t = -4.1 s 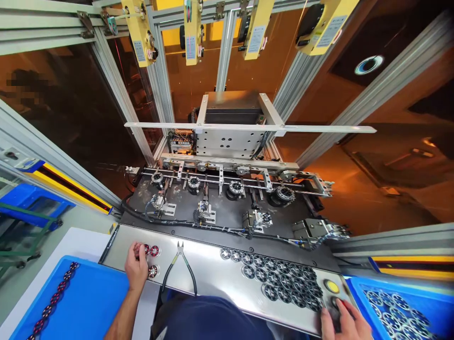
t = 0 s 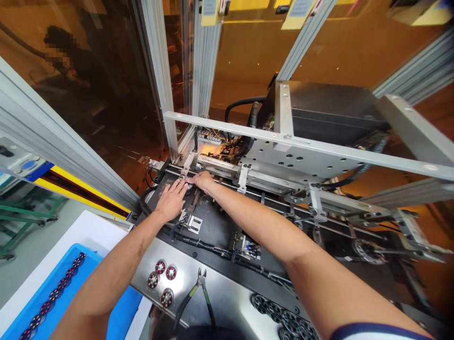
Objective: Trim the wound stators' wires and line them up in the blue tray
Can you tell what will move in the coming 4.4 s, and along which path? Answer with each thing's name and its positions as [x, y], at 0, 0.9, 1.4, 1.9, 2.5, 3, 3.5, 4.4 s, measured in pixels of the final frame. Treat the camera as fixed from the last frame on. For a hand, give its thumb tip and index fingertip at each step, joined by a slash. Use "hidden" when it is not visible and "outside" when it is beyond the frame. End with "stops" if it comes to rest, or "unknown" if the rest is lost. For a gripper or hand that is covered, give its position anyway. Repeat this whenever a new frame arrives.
left hand: [182, 200]/[189, 186] [208, 211]/[207, 192] [232, 214]/[239, 199] [228, 216]/[240, 198] [226, 217]/[237, 197] [309, 239]/[305, 220] [299, 240]/[305, 218] [349, 244]/[351, 230]

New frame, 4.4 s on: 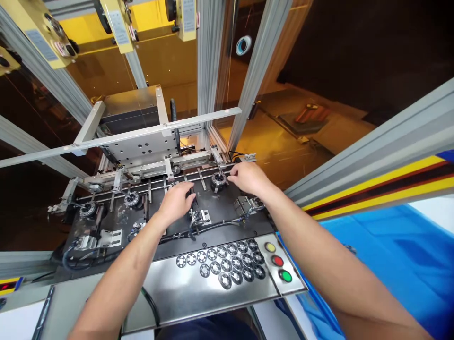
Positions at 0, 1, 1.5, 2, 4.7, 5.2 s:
left hand: [192, 196]/[195, 186] [213, 200]/[225, 180] stops

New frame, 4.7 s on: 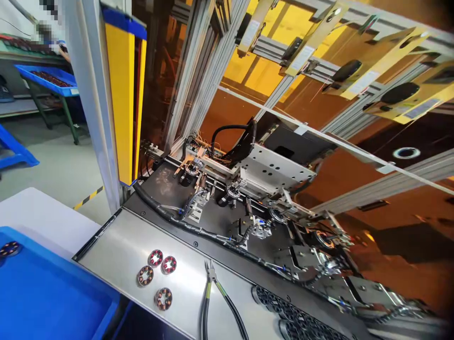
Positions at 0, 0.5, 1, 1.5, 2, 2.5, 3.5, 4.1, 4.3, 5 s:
copper-wound stator: [145, 276] [145, 276] [145, 276] [133, 277] [91, 327] hidden outside outside outside outside

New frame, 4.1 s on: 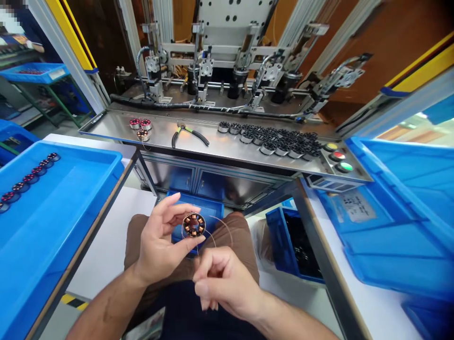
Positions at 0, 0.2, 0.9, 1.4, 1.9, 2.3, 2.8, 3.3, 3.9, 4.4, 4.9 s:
copper-wound stator: [194, 226] [194, 225] [200, 230] [200, 234] [197, 229] [204, 243] [204, 240] [205, 240] [194, 234] [198, 243] [199, 245]
left hand: [201, 238]/[181, 197] [198, 239]/[185, 198] [200, 243]/[187, 203] [201, 248]/[192, 209] [211, 252]/[204, 216] [212, 253]/[209, 229] [209, 250]/[208, 226] [209, 249]/[210, 226] [206, 247]/[199, 220] [207, 253]/[203, 226] [208, 261]/[213, 231]
right hand: [194, 286]/[196, 277] [218, 256]/[207, 251] [227, 249]/[226, 232] [218, 230]/[223, 241] [217, 238]/[223, 249] [218, 246]/[223, 248] [222, 240]/[227, 227] [220, 234]/[218, 239] [221, 244]/[223, 222] [218, 241]/[220, 250] [226, 254]/[223, 246]

